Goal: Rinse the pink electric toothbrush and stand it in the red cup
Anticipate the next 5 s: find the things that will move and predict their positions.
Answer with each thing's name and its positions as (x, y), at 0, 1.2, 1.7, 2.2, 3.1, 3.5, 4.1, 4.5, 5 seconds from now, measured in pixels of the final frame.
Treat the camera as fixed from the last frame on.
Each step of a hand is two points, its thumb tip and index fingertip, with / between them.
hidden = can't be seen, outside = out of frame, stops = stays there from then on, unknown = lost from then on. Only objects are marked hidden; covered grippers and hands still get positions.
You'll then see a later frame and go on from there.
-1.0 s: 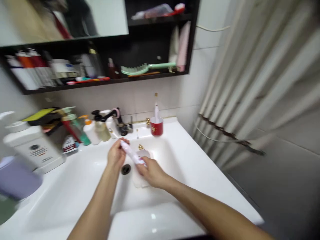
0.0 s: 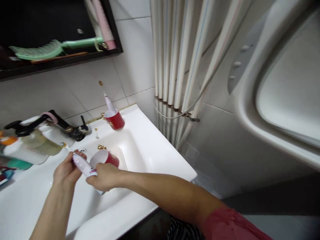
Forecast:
pink and blue electric toothbrush with cartoon print: (89, 172) (82, 170) (84, 161) (84, 162) (78, 181) (78, 182) (78, 181) (78, 179) (73, 182)
white toothbrush head with yellow bristles: (67, 148) hidden hidden (100, 132) stops
white toothbrush head with pale bristles: (97, 133) (97, 133) hidden hidden (57, 151) (59, 151) (49, 149) (51, 148) (43, 148)
left hand: (73, 154)/(76, 152) (80, 136)/(80, 138) (100, 130)/(95, 132) unknown
right hand: (87, 183)/(95, 177) (85, 170)/(90, 172) (85, 163)/(87, 166) (87, 165)/(89, 167) (77, 183)/(83, 186) (76, 182)/(83, 185) (78, 183)/(86, 183) (79, 182)/(87, 181) (73, 183)/(81, 186)

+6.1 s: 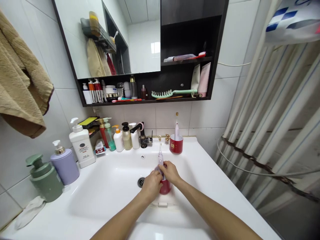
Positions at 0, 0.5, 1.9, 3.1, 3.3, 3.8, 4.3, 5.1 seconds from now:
pink and blue electric toothbrush with cartoon print: (161, 165) (198, 146) (195, 135) stops
pink and blue electric toothbrush: (177, 133) (177, 133) (165, 158) (170, 179) (169, 183) (168, 180) (168, 181) (169, 183)
red cup with gold ornament: (165, 185) (200, 162) (194, 147) stops
red cup with gold ornament: (176, 145) (176, 145) (170, 178) (167, 171) stops
white toothbrush head with pale bristles: (160, 143) (199, 122) (196, 118) stops
white toothbrush head with yellow bristles: (177, 117) (177, 117) (163, 138) (150, 148) (150, 148) (149, 149) stops
left hand: (160, 184)/(164, 184) (195, 161)/(197, 161) (168, 176)/(170, 174) (156, 154)/(159, 156) (155, 154)/(157, 156) (154, 154)/(156, 156) (153, 154)/(155, 157) (151, 154)/(153, 156)
right hand: (160, 164)/(160, 167) (195, 143)/(194, 148) (165, 161)/(164, 160) (166, 177)/(165, 179) (165, 175)/(164, 181) (165, 176)/(165, 181) (165, 176)/(166, 183) (166, 179)/(166, 185)

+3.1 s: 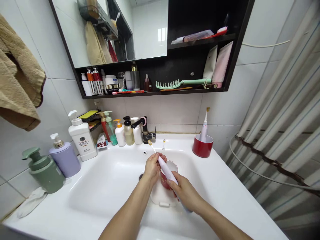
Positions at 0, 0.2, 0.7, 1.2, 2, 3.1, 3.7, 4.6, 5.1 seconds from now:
pink and blue electric toothbrush: (173, 181) (172, 186) (170, 183) (170, 184) (171, 186) (175, 180) (176, 183) (172, 194) (171, 193)
white toothbrush head with yellow bristles: (164, 144) (164, 144) (164, 144) (164, 144) (164, 144) (164, 144) (156, 145) (149, 149) (153, 147)
left hand: (158, 152)/(161, 155) (157, 152)/(158, 155) (156, 153)/(158, 155) (155, 153)/(157, 156) (152, 152)/(155, 154) (166, 146)/(164, 146) (158, 151)/(160, 150) (156, 154)/(154, 157) (152, 153)/(155, 154)
right hand: (168, 180)/(167, 182) (167, 178)/(166, 184) (167, 179)/(167, 185) (166, 179)/(168, 186) (168, 182)/(168, 188) (173, 175)/(169, 172) (174, 177)/(170, 176) (167, 187)/(163, 184) (166, 186)/(163, 181)

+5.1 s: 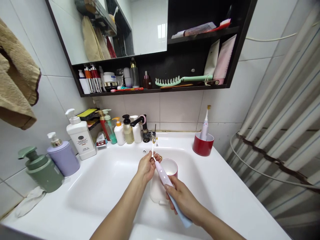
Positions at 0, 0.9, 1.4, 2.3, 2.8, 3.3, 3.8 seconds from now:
pink and blue electric toothbrush: (171, 191) (172, 191) (172, 188) (172, 193) (172, 155) (176, 145) (178, 127)
red cup with gold ornament: (170, 171) (170, 171) (170, 171) (170, 171) (170, 180) (177, 162) (179, 140)
white toothbrush head with yellow bristles: (153, 146) (151, 147) (153, 146) (155, 147) (177, 125) (173, 122) (174, 110)
left hand: (152, 151)/(154, 153) (154, 152)/(156, 154) (160, 153)/(161, 157) (161, 153)/(163, 158) (167, 171)/(169, 167) (175, 163)/(177, 163) (178, 140)/(180, 140)
right hand: (166, 185)/(162, 180) (167, 181)/(164, 183) (166, 181)/(164, 178) (166, 180)/(164, 185) (169, 148)/(168, 151) (173, 143)/(172, 145) (181, 131)/(182, 130)

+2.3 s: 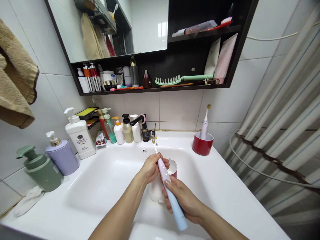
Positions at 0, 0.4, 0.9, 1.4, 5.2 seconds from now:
pink and blue electric toothbrush: (171, 192) (171, 154) (175, 144) (177, 127) hidden
red cup with gold ornament: (202, 144) (202, 144) (202, 144) (202, 144) (169, 165)
red cup with gold ornament: (171, 170) (169, 180) (177, 161) (179, 139) (177, 138)
white toothbrush head with yellow bristles: (155, 146) (177, 125) (174, 121) (175, 109) hidden
left hand: (161, 153)/(163, 158) (167, 171)/(168, 166) (174, 163)/(176, 162) (177, 140)/(179, 139) unknown
right hand: (166, 179)/(163, 185) (169, 148)/(168, 150) (173, 143)/(172, 144) (180, 131)/(181, 129) (173, 175)/(169, 167)

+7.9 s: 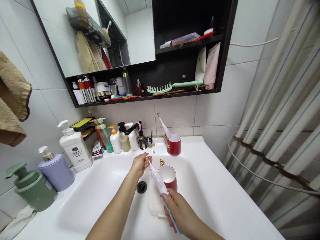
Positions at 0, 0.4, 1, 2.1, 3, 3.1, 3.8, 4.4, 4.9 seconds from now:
pink and blue electric toothbrush with cartoon print: (162, 193) (164, 186) (167, 187) (164, 201) (165, 196) (164, 194) (164, 198) (168, 163) (182, 163)
red cup with gold ornament: (168, 180) (168, 180) (168, 180) (168, 180) (168, 180) (168, 180) (168, 180) (170, 185) (184, 184)
white toothbrush head with yellow bristles: (154, 147) (154, 147) (153, 148) (144, 152) (148, 150) (147, 151) (150, 149) (171, 134) (179, 135)
left hand: (148, 152)/(148, 154) (163, 149)/(160, 148) (155, 150)/(154, 151) (148, 156)/(149, 159) (154, 157)/(156, 161) (153, 156)/(155, 160) (155, 157)/(156, 161) (166, 190)/(170, 185) (182, 185)/(186, 186)
right hand: (163, 193)/(165, 203) (163, 190)/(166, 200) (165, 188)/(166, 198) (163, 192)/(158, 202) (162, 194)/(163, 202) (162, 193)/(163, 200) (162, 192)/(157, 197) (165, 162)/(165, 163) (182, 162)/(178, 161)

